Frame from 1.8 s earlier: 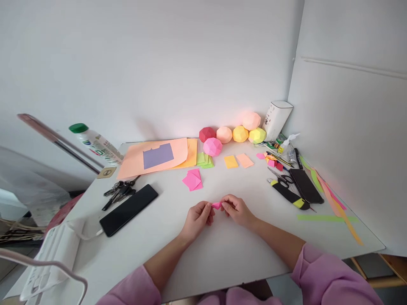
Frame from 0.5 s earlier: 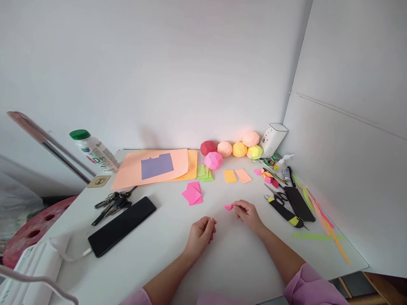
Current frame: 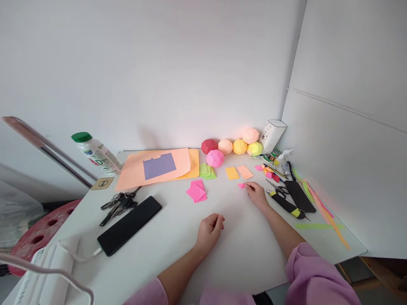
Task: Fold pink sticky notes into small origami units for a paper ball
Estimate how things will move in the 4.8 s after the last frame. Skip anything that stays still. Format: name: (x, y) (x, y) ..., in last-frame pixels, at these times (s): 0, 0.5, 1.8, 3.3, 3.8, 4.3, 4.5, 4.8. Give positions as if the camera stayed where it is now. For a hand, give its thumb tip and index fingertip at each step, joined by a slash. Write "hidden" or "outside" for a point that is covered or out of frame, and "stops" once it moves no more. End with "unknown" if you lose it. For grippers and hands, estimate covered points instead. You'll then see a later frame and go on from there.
pink sticky note: (195, 192) (195, 192) (196, 196) (209, 219) (210, 218) (211, 223) (214, 221) (219, 218)
left hand: (223, 216)/(225, 225) (223, 216)/(225, 224) (216, 209)/(218, 226) (213, 208)/(215, 204) (214, 209)/(216, 204) (215, 208)/(222, 205) (213, 204)/(227, 210) (210, 204)/(231, 216)
right hand: (247, 186)/(244, 186) (244, 182)/(240, 182) (201, 197)/(195, 199) unknown

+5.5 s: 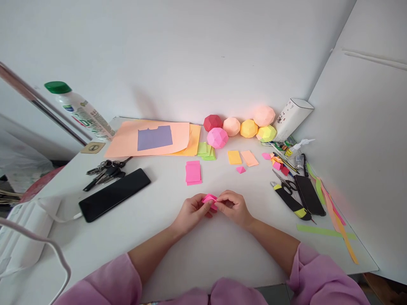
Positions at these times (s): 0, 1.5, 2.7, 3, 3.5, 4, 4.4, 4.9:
left hand: (215, 203)/(216, 203) (213, 199)/(215, 206) (212, 198)/(215, 207) (213, 198)/(215, 206) (216, 205)/(214, 213) (216, 204)/(215, 213) (215, 202)/(214, 212) (214, 202)/(212, 212)

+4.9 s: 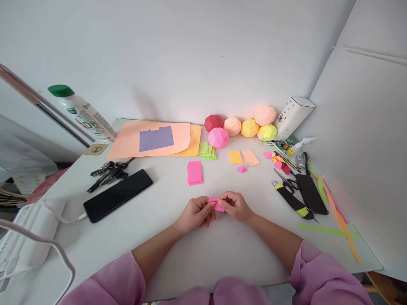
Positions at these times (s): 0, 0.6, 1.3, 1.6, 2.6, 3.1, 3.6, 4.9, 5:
right hand: (219, 202)/(221, 207) (217, 208)/(217, 210) (217, 205)/(221, 210) (217, 204)/(221, 210) (218, 207)/(219, 211) (221, 211)/(220, 211) unknown

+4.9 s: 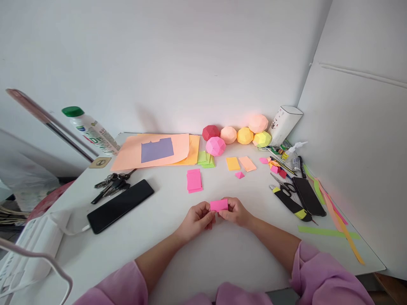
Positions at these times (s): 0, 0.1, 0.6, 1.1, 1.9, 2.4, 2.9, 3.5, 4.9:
left hand: (216, 210)/(213, 216) (215, 209)/(211, 215) (213, 205)/(206, 211) (214, 205)/(209, 211) (214, 205)/(210, 210) (209, 201)/(215, 204) (212, 203)/(214, 204) (210, 200)/(211, 206) (210, 199)/(212, 209)
right hand: (220, 213)/(220, 212) (221, 212)/(220, 211) (224, 200)/(226, 199) (220, 203)/(221, 203) (221, 204)/(225, 200) (219, 208)/(220, 209) (218, 212)/(214, 206) (219, 214)/(211, 201) (216, 210)/(216, 212)

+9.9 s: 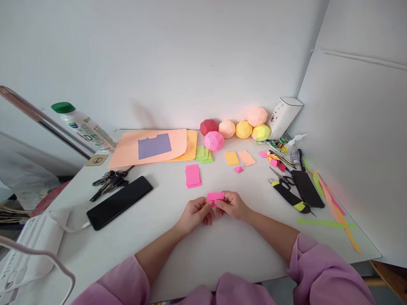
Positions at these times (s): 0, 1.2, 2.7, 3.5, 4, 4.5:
right hand: (216, 202)/(214, 203) (216, 207)/(215, 206) (216, 209)/(213, 209) (216, 206)/(214, 207) (217, 208)/(220, 213) (213, 210)/(221, 210)

